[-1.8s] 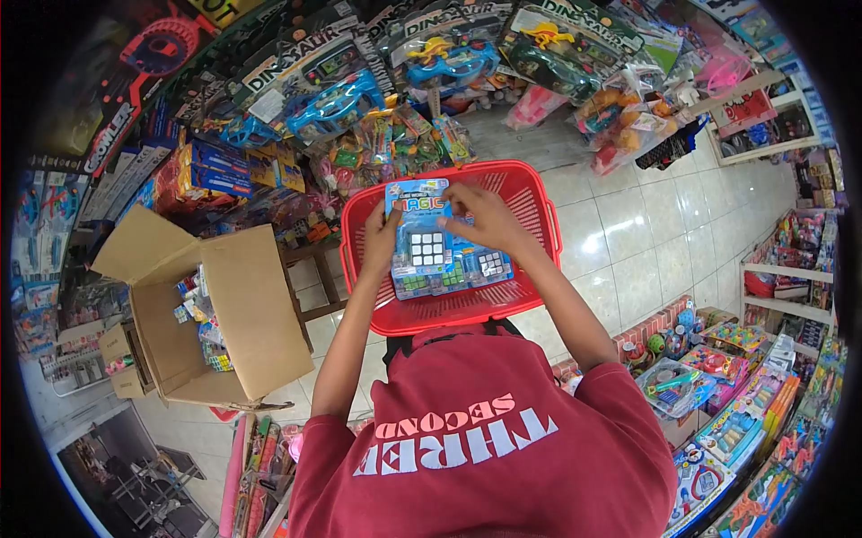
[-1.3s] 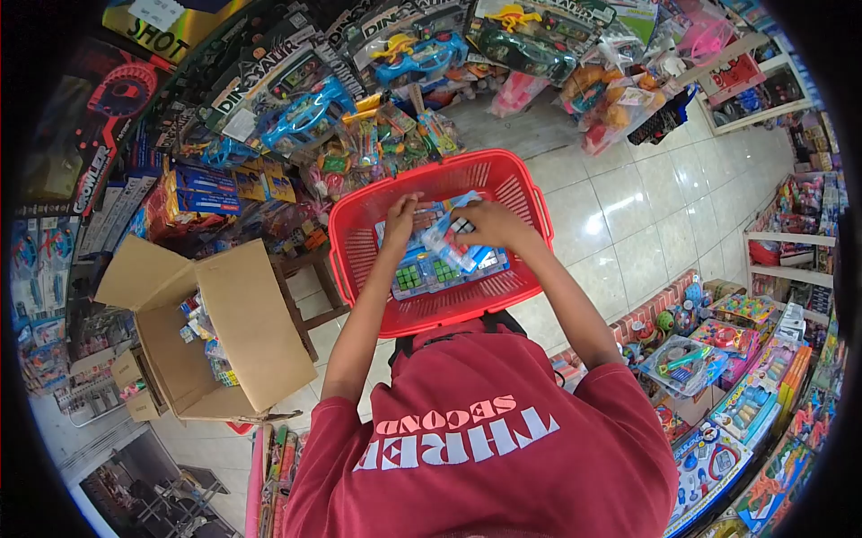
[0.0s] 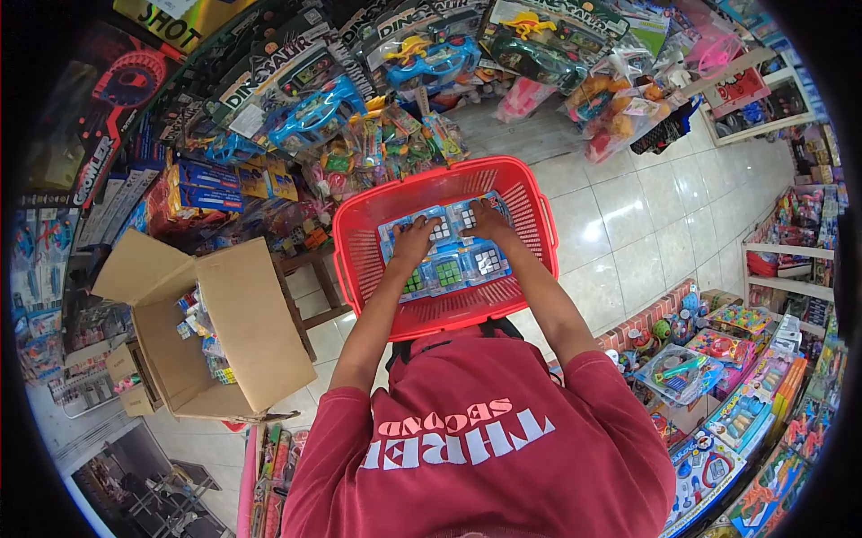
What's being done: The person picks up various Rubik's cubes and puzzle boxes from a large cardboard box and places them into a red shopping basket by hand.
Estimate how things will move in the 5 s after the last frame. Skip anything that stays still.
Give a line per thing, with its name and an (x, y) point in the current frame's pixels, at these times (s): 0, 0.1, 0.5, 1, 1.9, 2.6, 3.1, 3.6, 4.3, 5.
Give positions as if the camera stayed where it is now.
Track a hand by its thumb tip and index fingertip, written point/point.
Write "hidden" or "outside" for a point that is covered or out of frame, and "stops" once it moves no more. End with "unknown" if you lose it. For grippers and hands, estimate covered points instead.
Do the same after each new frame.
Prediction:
white and blue cube package: hidden hidden hidden hidden hidden hidden (196, 333) (196, 333) (204, 317) (204, 318)
left hand: (430, 244)/(438, 222) (431, 245)/(438, 222) (436, 277)/(438, 266) (391, 353)/(394, 349) (384, 393)/(383, 388) (340, 418)/(341, 414) (250, 441)/(256, 436) (170, 405)/(174, 396) (194, 334)/(188, 315) (194, 331)/(187, 313)
right hand: (462, 238)/(474, 200) (459, 235)/(475, 198) (470, 245)/(481, 218) (434, 374)/(440, 369) (449, 409)/(452, 406) (399, 408)/(405, 406) (277, 438)/(282, 429) (179, 424)/(181, 410) (208, 333)/(197, 305) (199, 332)/(194, 306)

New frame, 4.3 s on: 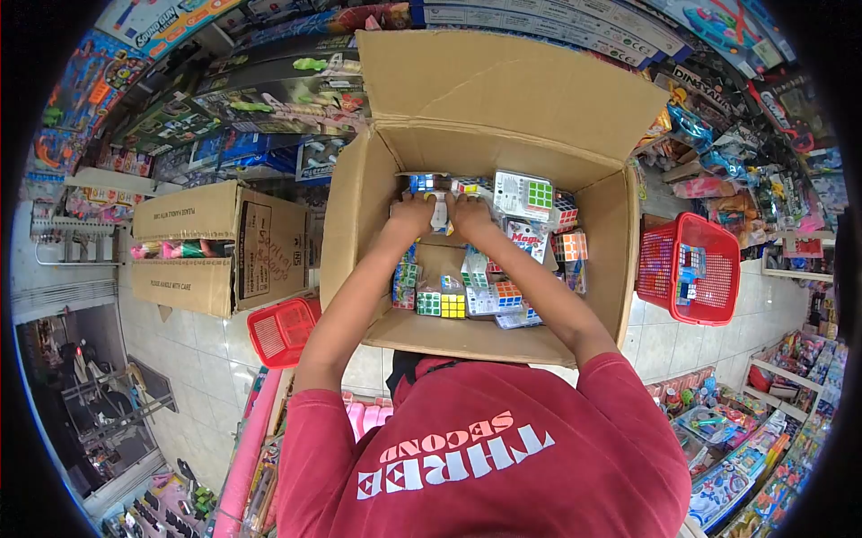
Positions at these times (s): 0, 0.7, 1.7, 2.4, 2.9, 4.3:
white and blue cube package: (436, 216) (436, 213) (429, 263) (437, 220) (415, 215) (607, 436)
white and blue cube package: (443, 215) (456, 217) (459, 257) hidden hidden (656, 423)
left hand: (427, 229)/(428, 200) (426, 225)/(428, 197) (433, 260)/(426, 250) (418, 212)/(414, 212) (399, 195)/(398, 187) (643, 404)/(642, 398)
right hand: (451, 237)/(452, 196) (444, 230)/(455, 194) (451, 247)/(451, 237) (453, 186)/(454, 186) (444, 224)/(444, 223) (675, 397)/(675, 389)

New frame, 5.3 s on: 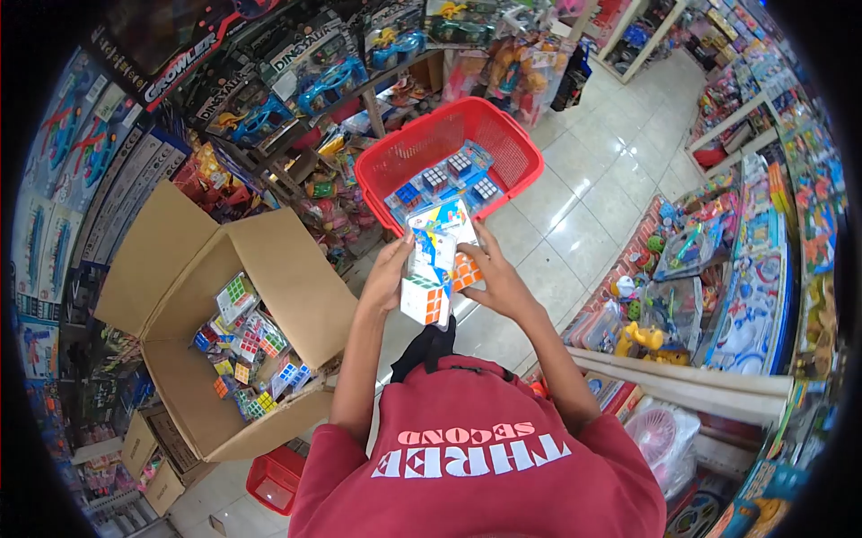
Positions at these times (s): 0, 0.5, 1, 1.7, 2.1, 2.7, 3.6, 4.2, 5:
white and blue cube package: (427, 276) (378, 194) (365, 203) (385, 184) (414, 162) (412, 174) (400, 176) (399, 187) (399, 187)
white and blue cube package: (455, 242) (432, 173) (417, 212) (426, 209) (426, 209) (419, 211) (424, 214) (422, 217) (427, 221)
left hand: (409, 234)/(429, 240) (347, 178)/(361, 176) (332, 197)/(344, 192) (353, 181)/(360, 177) (384, 162)/(389, 161) (440, 236)/(426, 229) (436, 235)/(420, 224) (441, 235)/(422, 230) (438, 236)/(410, 204)
right hand: (467, 292)/(459, 249) (449, 215)/(445, 180) (440, 241)/(420, 217) (422, 203)/(413, 186) (434, 155)/(417, 168) (419, 181)/(422, 166) (415, 172)/(396, 173) (415, 190)/(419, 169) (424, 205)/(426, 194)

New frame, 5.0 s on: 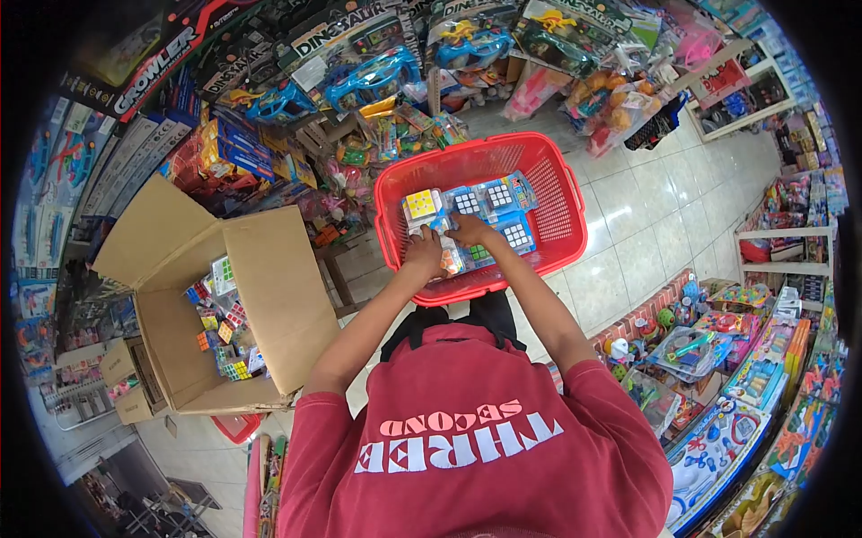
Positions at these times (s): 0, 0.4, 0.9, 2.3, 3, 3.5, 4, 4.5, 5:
black-edged cube with orange face: (203, 342) (203, 342) (203, 342) (203, 342) hidden hidden (184, 339) (167, 392) (208, 432)
white-edged cube with yellow face: (225, 331) (225, 331) (225, 331) (225, 331) (224, 334) (226, 328) (197, 329) (184, 381) (236, 426)
left hand: (446, 279)/(429, 232) (464, 277)/(452, 255) (432, 360)/(429, 359) (229, 443)/(231, 435) (198, 343)/(196, 335) (211, 343)/(206, 327) (188, 357)/(186, 328) (176, 407)/(166, 380) (224, 452)/(210, 420)
right hand: (444, 239)/(452, 220) (485, 247)/(480, 244) (465, 339)/(462, 340) (254, 472)/(253, 460) (229, 345)/(218, 328) (226, 342)/(220, 321) (193, 349)/(191, 327) (186, 405)/(172, 370) (236, 451)/(224, 418)

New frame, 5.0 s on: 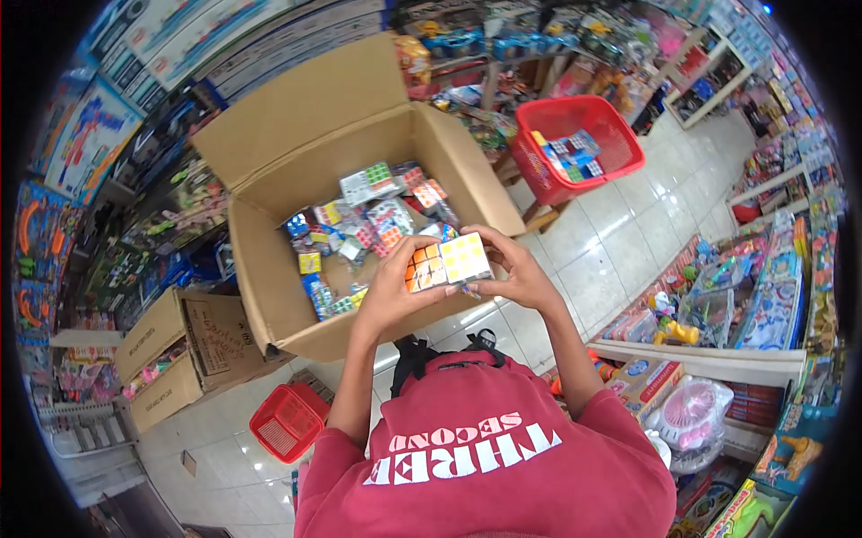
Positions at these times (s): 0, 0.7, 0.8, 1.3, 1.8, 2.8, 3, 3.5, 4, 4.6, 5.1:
black-edged cube with orange face: (426, 269) (599, 252) (602, 242) (599, 157) (580, 125) (567, 120) (567, 120) (568, 121) (576, 119) (586, 135) (588, 146)
white-edged cube with yellow face: (465, 258) (615, 247) (618, 238) (614, 161) (600, 126) (572, 150) (570, 153) (568, 154) (565, 160) (571, 153) (576, 148)
left hand: (453, 292)/(436, 245) (609, 253)/(595, 243) (612, 247)/(597, 234) (609, 171)/(597, 158) (590, 137)/(575, 127) (575, 129)/(554, 117) (576, 130)/(555, 118) (576, 131)/(558, 119) (585, 130)/(565, 117) (596, 144)/(579, 134) (592, 155)/(582, 139)
right hand: (472, 288)/(467, 231) (612, 259)/(613, 234) (614, 251)/(616, 225) (614, 179)/(610, 152) (604, 141)/(593, 120) (576, 162)/(566, 143) (573, 164)/(565, 145) (569, 163)/(562, 148) (569, 165)/(568, 159) (587, 159)/(579, 158) (586, 148)/(580, 149)

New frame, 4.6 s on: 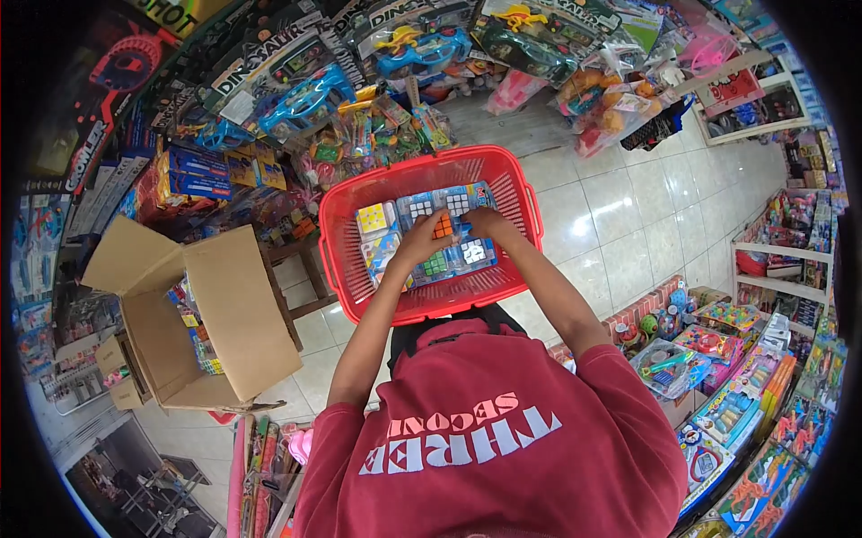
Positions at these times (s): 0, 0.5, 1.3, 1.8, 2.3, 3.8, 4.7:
black-edged cube with orange face: (440, 226) (466, 222) (467, 227) stops
left hand: (457, 241)/(445, 210) (466, 240)/(461, 208) (461, 231)/(460, 218) (428, 213)/(427, 205) (436, 242)/(426, 212) (441, 243)/(436, 212) (448, 241)/(442, 217)
right hand: (473, 230)/(466, 225) (473, 217)/(468, 212) (472, 226)/(474, 206) (456, 234)/(474, 192) (452, 240)/(457, 189) (448, 220)/(457, 189) (465, 220)/(474, 207)

